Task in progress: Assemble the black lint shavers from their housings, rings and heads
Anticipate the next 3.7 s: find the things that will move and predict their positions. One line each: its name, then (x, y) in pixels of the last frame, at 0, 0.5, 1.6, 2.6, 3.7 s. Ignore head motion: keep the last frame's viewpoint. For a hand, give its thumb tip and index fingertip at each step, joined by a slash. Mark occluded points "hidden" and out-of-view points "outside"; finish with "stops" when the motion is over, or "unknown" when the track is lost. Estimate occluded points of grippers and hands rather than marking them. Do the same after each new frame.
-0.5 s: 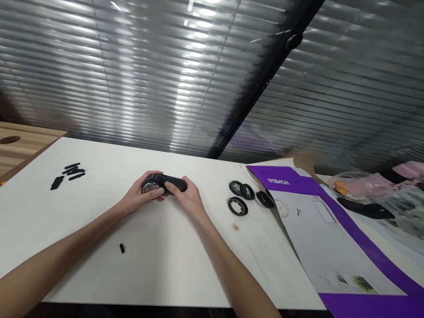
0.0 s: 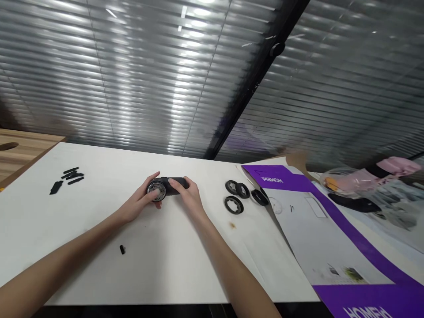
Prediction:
black shaver handle housing cover: (179, 184) (179, 182) (179, 182) (179, 184) (198, 182)
left hand: (159, 187)/(159, 173) (161, 187)/(163, 180) (165, 188)/(165, 181) (167, 209)/(166, 181) (165, 194)/(159, 179)
right hand: (170, 179)/(180, 188) (168, 177)/(179, 182) (167, 179)/(180, 183) (166, 182)/(181, 186) (198, 169)/(199, 184)

